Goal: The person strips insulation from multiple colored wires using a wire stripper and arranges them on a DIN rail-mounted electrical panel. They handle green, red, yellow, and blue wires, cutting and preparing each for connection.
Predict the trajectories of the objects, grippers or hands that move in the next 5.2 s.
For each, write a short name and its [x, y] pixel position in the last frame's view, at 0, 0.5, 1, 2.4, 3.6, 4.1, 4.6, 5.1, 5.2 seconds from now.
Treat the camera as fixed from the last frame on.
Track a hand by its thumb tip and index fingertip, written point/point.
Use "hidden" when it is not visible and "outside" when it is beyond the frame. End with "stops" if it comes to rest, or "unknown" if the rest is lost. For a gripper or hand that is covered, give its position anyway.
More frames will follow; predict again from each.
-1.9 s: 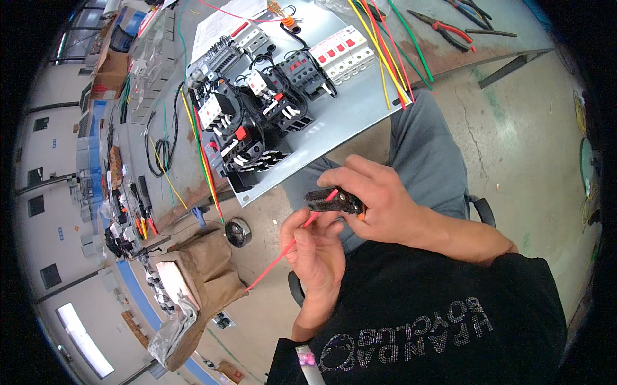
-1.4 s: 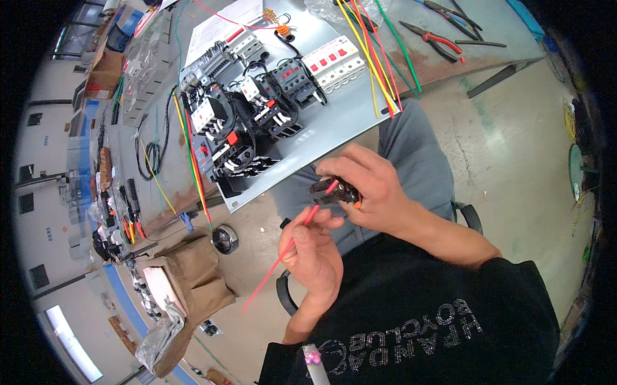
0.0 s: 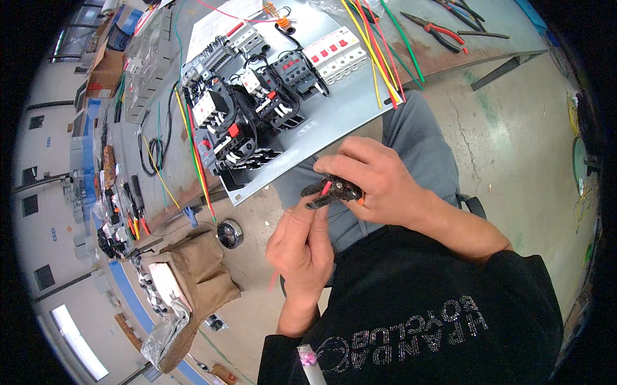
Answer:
thin red wire: [295, 241] [295, 240] [296, 242] [330, 200] [329, 196] [302, 240] stops
left hand: [318, 206]/[315, 194] [320, 204]/[317, 191] [321, 207]/[318, 198] [329, 213]/[328, 197] [327, 211]/[328, 202] [326, 207]/[322, 197] stops
right hand: [342, 189]/[326, 166] [339, 194]/[323, 167] [343, 191]/[328, 171] [350, 202]/[336, 175] [351, 200]/[340, 178] [349, 189]/[339, 170] [351, 190]/[344, 174] stops

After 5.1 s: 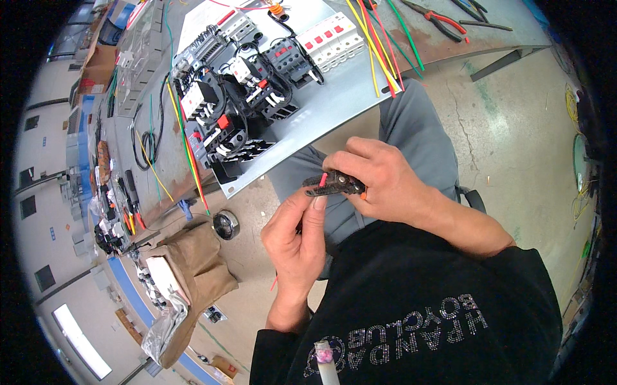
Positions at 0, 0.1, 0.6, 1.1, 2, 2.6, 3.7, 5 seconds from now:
thin red wire: [296, 234] [296, 233] [325, 188] [324, 185] [271, 273] [137, 167] [157, 142] [157, 142]
orange-handled wire stripper: [345, 183] [345, 183] [346, 186] [346, 184] [472, 73] [456, 86] outside outside
thick green wire: [184, 147] [184, 147] [184, 147] [184, 147] hidden hidden [190, 152] [95, 240]
left hand: [318, 200]/[316, 189] [318, 200]/[316, 189] [319, 205]/[326, 193] [319, 202]/[323, 195] [267, 214]/[281, 203] [168, 196]/[173, 191] [194, 167]/[192, 172] [123, 245]/[113, 233]
right hand: [344, 185]/[338, 168] [344, 183]/[340, 168] [342, 186]/[329, 166] [346, 180]/[332, 165] [459, 73]/[439, 58] [443, 86]/[431, 75] [417, 0]/outside outside

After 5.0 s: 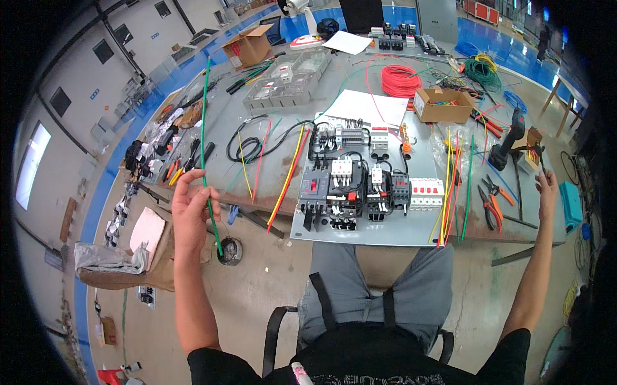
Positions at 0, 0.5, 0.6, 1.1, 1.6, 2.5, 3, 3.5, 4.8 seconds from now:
dark cable cutter: [542, 164] [558, 215] [555, 229] [494, 260] [460, 262] [415, 271] [414, 272] [421, 274] [437, 267]
thick green wire: [203, 162] [269, 160] [269, 168] stops
thick yellow wire: [288, 175] [288, 175] [288, 175] [290, 173] [208, 140] [389, 279] [399, 274] [407, 277] [397, 264]
left hand: [207, 188]/[207, 173] [263, 184]/[262, 181] [274, 186]/[268, 184] [283, 190]/[278, 189] [184, 149]/[197, 136] [382, 282]/[389, 268] [393, 278]/[400, 265] [399, 283]/[409, 268] [419, 270]/[418, 262]
right hand: [542, 172]/[541, 172] [565, 210]/[556, 210] [559, 223]/[550, 225] [499, 259]/[487, 246] [462, 270]/[452, 258] [411, 286]/[415, 247] [413, 287]/[415, 248] [420, 284]/[420, 253] [432, 271]/[438, 254]

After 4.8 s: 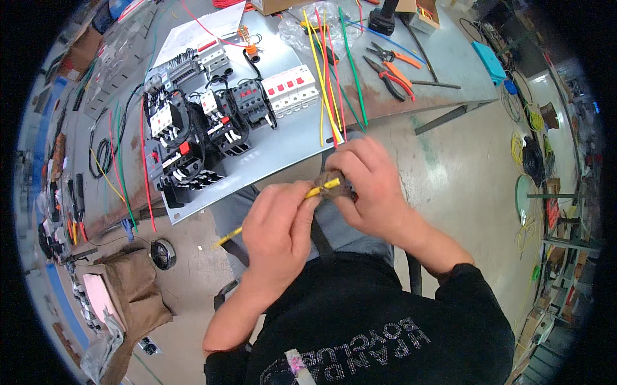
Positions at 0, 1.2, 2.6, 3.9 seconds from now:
dark cable cutter: [339, 188] [346, 203] [404, 168] [353, 231]
thick yellow wire: [278, 211] [324, 209] [94, 223] [91, 160]
left hand: [315, 202]/[309, 191] [324, 210]/[331, 225] [136, 239]/[145, 222] unknown
right hand: [339, 187]/[334, 166] [340, 211]/[324, 189] [398, 172]/[390, 143] [341, 242]/[327, 235]

